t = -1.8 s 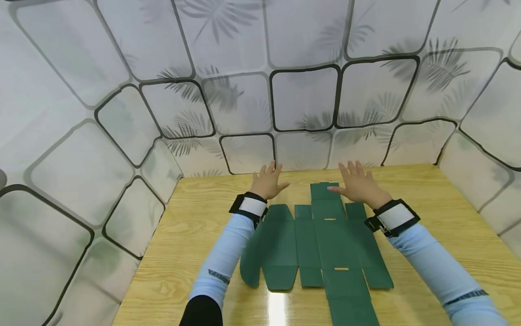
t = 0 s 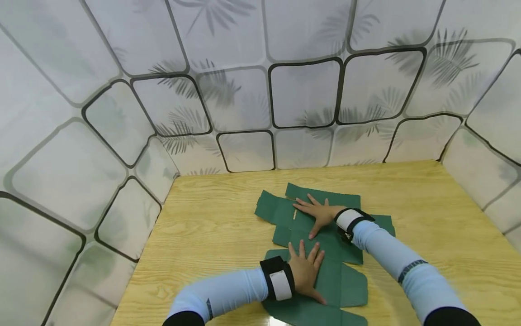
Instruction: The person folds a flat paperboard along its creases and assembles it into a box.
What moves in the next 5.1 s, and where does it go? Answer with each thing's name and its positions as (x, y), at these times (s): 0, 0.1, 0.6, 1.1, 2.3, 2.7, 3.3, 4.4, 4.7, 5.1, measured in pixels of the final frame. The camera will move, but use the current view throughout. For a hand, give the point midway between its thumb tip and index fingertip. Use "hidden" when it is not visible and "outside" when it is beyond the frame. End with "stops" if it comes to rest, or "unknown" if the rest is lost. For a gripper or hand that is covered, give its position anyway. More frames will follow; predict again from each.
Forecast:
green paperboard box: (322, 246) (322, 244) (324, 243) (319, 237) (317, 218) stops
left hand: (326, 276) (334, 274) (342, 267) (339, 267) unknown
right hand: (300, 221) (295, 220) (288, 218) (306, 184) (322, 169) (321, 169) (316, 171) (322, 169) stops

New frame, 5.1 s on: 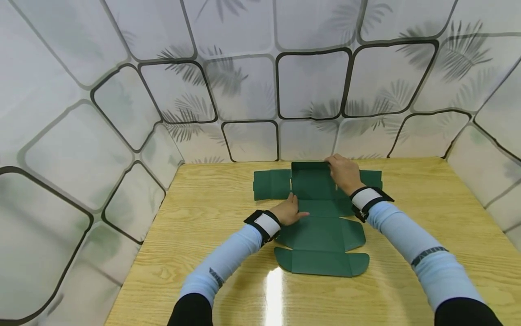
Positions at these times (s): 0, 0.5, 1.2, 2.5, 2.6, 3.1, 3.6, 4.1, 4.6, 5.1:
left hand: (303, 205) (313, 212) (310, 204) (269, 173) (274, 174) (295, 181) (294, 180) (298, 180) (293, 178) (292, 177)
right hand: (327, 162) (327, 163) (327, 162) (329, 174) (330, 174) (329, 176) (330, 177) (329, 180) stops

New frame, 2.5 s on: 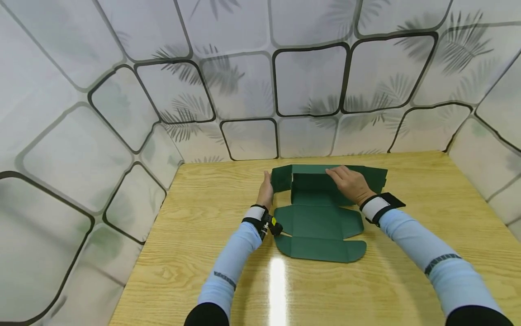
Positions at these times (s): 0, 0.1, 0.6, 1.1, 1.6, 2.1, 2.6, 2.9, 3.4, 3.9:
left hand: (268, 172) (273, 172) (295, 179) (294, 178) (297, 178) (292, 175) (291, 174) (291, 176) (290, 178) (290, 174)

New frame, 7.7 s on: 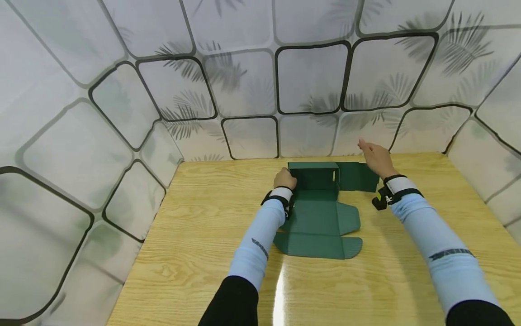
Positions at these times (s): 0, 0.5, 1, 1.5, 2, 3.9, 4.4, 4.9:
left hand: (290, 176) (290, 176) (289, 173) (289, 173) (289, 173) (292, 168) (318, 206) (334, 248)
right hand: (356, 146) (344, 161) (337, 168) (332, 172) (332, 174) (334, 170) (315, 172) (310, 172)

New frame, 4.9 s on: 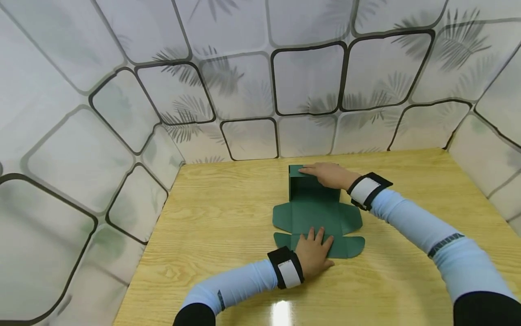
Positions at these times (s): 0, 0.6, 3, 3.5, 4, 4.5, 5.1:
green paperboard box: (315, 202) (314, 198) (309, 188) stops
left hand: (333, 250) (314, 237) unknown
right hand: (308, 173) (325, 170) (336, 164) (333, 167) (331, 164) (334, 163) (336, 163)

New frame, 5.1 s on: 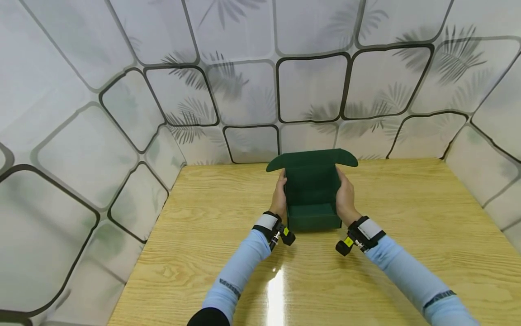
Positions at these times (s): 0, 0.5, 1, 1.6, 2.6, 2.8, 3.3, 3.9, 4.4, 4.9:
green paperboard box: (313, 195) (313, 196) (311, 202) (311, 209) (310, 213) (310, 214) (309, 213) (311, 213) (313, 214) (314, 205)
left hand: (285, 173) (286, 175) (289, 185) (280, 208) (299, 223) (288, 222) (297, 225) (274, 212) (280, 213) (288, 203)
right hand: (338, 168) (340, 179) (337, 185) (340, 216) (318, 229) (330, 227) (321, 227) (345, 215) (336, 216) (336, 198)

